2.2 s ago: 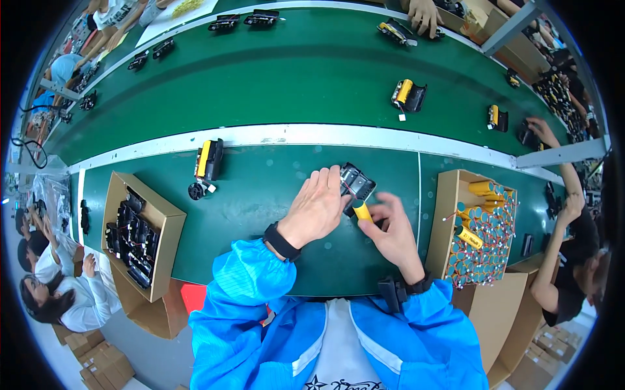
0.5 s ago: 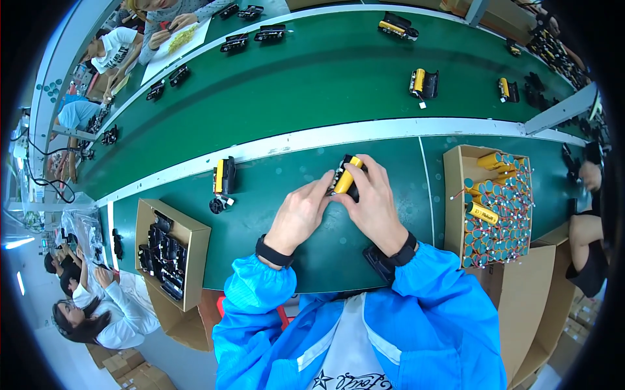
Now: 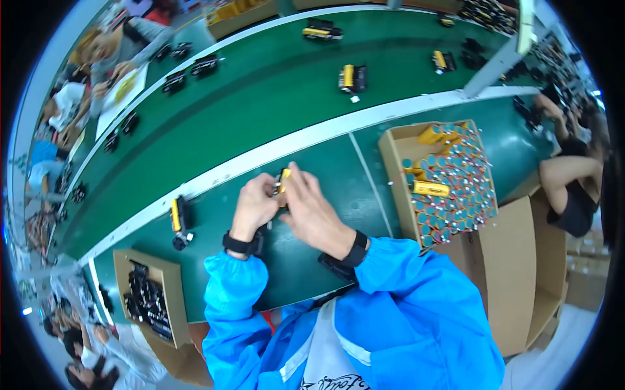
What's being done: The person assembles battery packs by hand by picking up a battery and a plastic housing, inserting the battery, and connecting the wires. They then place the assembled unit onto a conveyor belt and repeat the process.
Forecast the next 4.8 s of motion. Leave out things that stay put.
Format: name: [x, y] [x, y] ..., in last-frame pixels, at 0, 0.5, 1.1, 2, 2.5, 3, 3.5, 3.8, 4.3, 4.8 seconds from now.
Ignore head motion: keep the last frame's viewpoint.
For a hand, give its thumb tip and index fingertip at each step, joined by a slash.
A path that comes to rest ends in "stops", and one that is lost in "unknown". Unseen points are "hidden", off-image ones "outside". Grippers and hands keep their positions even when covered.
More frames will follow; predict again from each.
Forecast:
black plastic housing: [282, 185] [287, 163] [257, 108] stops
yellow battery: [284, 181] [276, 159] [251, 107] stops
black plastic housing: [204, 66] [204, 66] [204, 66] [194, 99] [219, 211] [245, 223] [239, 215] [239, 211] [239, 213] [241, 217]
yellow battery: [431, 188] [429, 190] [487, 197] [378, 236] [303, 237] [278, 237] [291, 241] [294, 239] [286, 235] [281, 205]
left hand: [289, 196]/[278, 187] [293, 168]/[279, 166] [235, 64]/[233, 60] [206, 120]/[206, 95] [248, 209]/[245, 180] [273, 220]/[252, 192] [270, 223]/[254, 195] [271, 223]/[256, 195] [268, 222]/[248, 195] [273, 225]/[248, 197]
right hand: [288, 212]/[288, 178] [426, 203]/[429, 178] [493, 200]/[485, 188] [410, 201]/[389, 209] [298, 209]/[292, 214] [267, 204]/[267, 205] [269, 212]/[268, 210] [268, 207]/[268, 205] [296, 239]/[293, 231] [287, 220]/[278, 201]

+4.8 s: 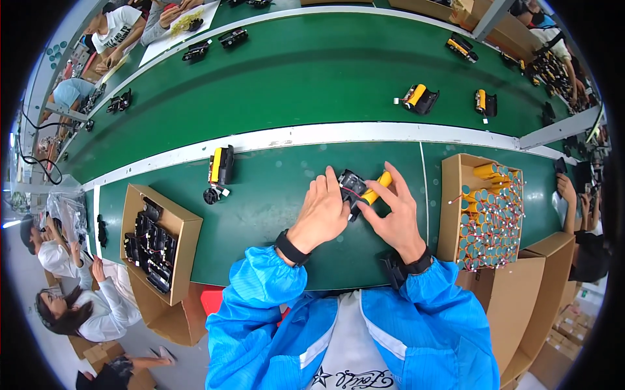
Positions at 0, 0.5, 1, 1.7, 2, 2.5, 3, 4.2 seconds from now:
black plastic housing: [353, 187] [343, 187] [336, 186] [329, 184] [321, 184] [308, 187] [325, 111] [326, 92]
yellow battery: [377, 188] [349, 193] [340, 191] [329, 187] [325, 181] [305, 183] [315, 106] [318, 92]
left hand: [344, 205]/[328, 169] [335, 212]/[327, 171] [319, 215]/[326, 194] [316, 217]/[323, 190] [324, 196]/[320, 178] [323, 194]/[314, 180] [327, 116]/[308, 122] [147, 223]/[143, 222]
right hand: [368, 204]/[368, 183] [342, 211]/[340, 195] [337, 207]/[337, 187] [328, 208]/[332, 178] [331, 208]/[331, 174] [329, 213]/[331, 178] [465, 206]/[465, 191] [466, 235]/[461, 233]

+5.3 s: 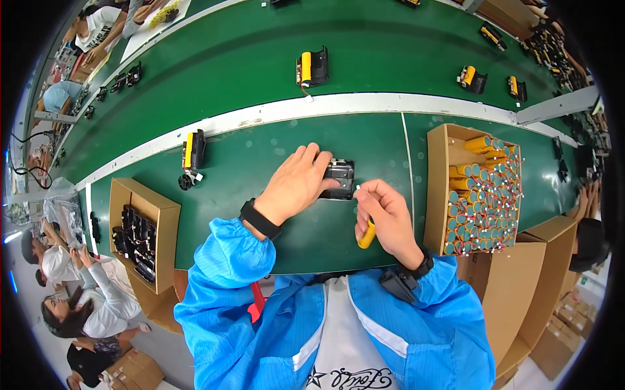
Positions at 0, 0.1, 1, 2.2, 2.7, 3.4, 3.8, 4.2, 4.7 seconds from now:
black plastic housing: [336, 179] [336, 177] [336, 175] [338, 163] [337, 156] [332, 157] [333, 157] [330, 158] [326, 155]
yellow battery: [367, 235] [357, 220] [352, 214] [365, 178] [360, 158] [339, 162] [339, 163] [338, 162] [330, 160]
left hand: [331, 184]/[329, 160] [332, 186]/[325, 163] [335, 182]/[324, 169] [338, 171]/[316, 167] [339, 168]/[318, 164] [312, 186]/[323, 164] [307, 189]/[326, 164] [303, 191]/[324, 167] [307, 185]/[316, 169]
right hand: [360, 193]/[355, 198] [353, 188]/[348, 191] [340, 176]/[339, 172] [370, 185]/[365, 169] [348, 177]/[351, 157] [330, 180]/[332, 162] [329, 182]/[333, 163] [328, 181]/[333, 155] [322, 181]/[320, 162]

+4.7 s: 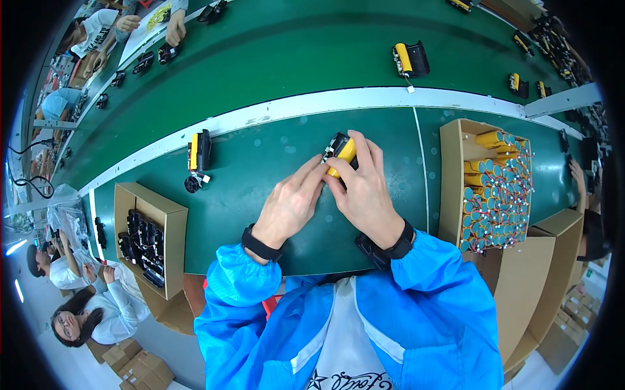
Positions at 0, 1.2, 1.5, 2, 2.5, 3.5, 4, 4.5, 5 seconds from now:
black plastic housing: [338, 153] [348, 150] [349, 110] [321, 49] stops
yellow battery: [342, 159] [350, 148] [337, 101] [312, 49] stops
black plastic housing: hidden [227, 2] [227, 2] [227, 2] [214, 55] [211, 196] [206, 197] [204, 188] [197, 190]
black plastic housing: hidden outside outside outside outside outside outside outside [247, 182]
left hand: [317, 184]/[326, 167] [333, 163]/[317, 153] [339, 119]/[318, 122] [310, 46]/[293, 51] [243, 17]/[228, 18] [224, 221]/[207, 207] [212, 217]/[195, 200] [210, 210]/[191, 194] [285, 165]/[263, 149]
right hand: [332, 179]/[330, 160] [341, 187]/[346, 148] [478, 163]/[480, 148] [461, 146]/[460, 144] [551, 179]/[545, 186] [390, 0]/outside [391, 1]/outside outside [314, 173]/[289, 168]

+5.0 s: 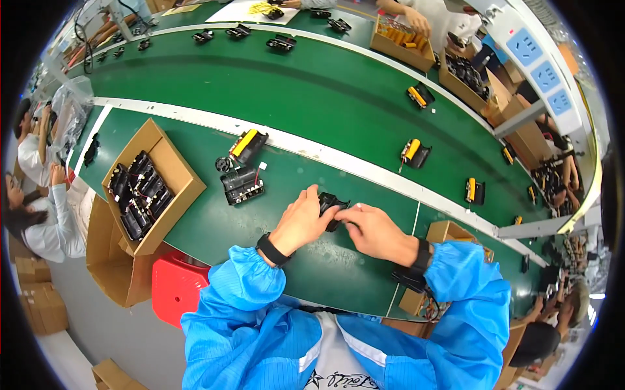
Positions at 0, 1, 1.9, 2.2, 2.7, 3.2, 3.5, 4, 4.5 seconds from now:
black plastic housing: [332, 210] [339, 216] [336, 212] [332, 212] [334, 212] [338, 212] [341, 213] [341, 208] [345, 208]
yellow battery: hidden [344, 298] [335, 260] [334, 260] [334, 256] [342, 248] [361, 222] [346, 217] [355, 214]
left hand: [332, 210]/[317, 187] [336, 240]/[341, 215] [321, 223]/[322, 202] [318, 220]/[322, 203] [320, 218]/[324, 203] [330, 221]/[322, 201] [336, 222]/[324, 204] [328, 223]/[323, 205] [320, 232]/[329, 220]
right hand: [354, 228]/[340, 214] [349, 263]/[342, 265] [328, 213]/[327, 212] [328, 214]/[327, 212] [332, 213]/[331, 215] [343, 246]/[345, 235] [358, 226]/[363, 209] [332, 227]/[336, 213] [341, 221]/[344, 206]

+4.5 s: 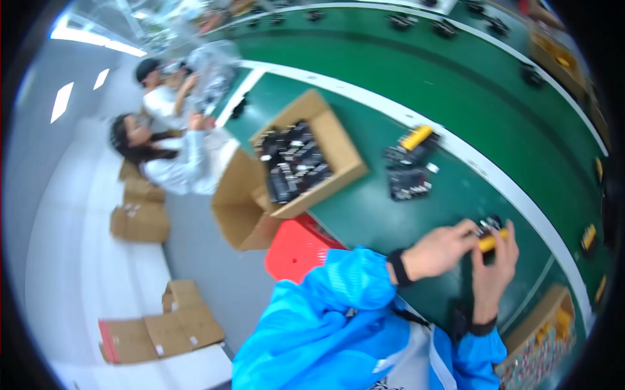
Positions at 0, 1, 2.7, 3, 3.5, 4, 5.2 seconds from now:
black plastic housing: [489, 234] [478, 228] [526, 156] stops
yellow battery: [493, 240] [478, 228] [524, 151] stops
yellow battery: hidden hidden [547, 354] [542, 348] [506, 349] [493, 359] [466, 388]
left hand: [460, 252]/[472, 243] [475, 237]/[473, 223] [505, 110]/[492, 105] [525, 101]/[523, 83] [531, 92]/[531, 84] [530, 95]/[530, 91] [489, 360]/[525, 316]
right hand: [482, 247]/[491, 233] [471, 246]/[495, 216] [560, 353]/[560, 344] [557, 351]/[553, 339] [522, 346]/[520, 334] [511, 352]/[513, 338] [486, 386]/[484, 380]

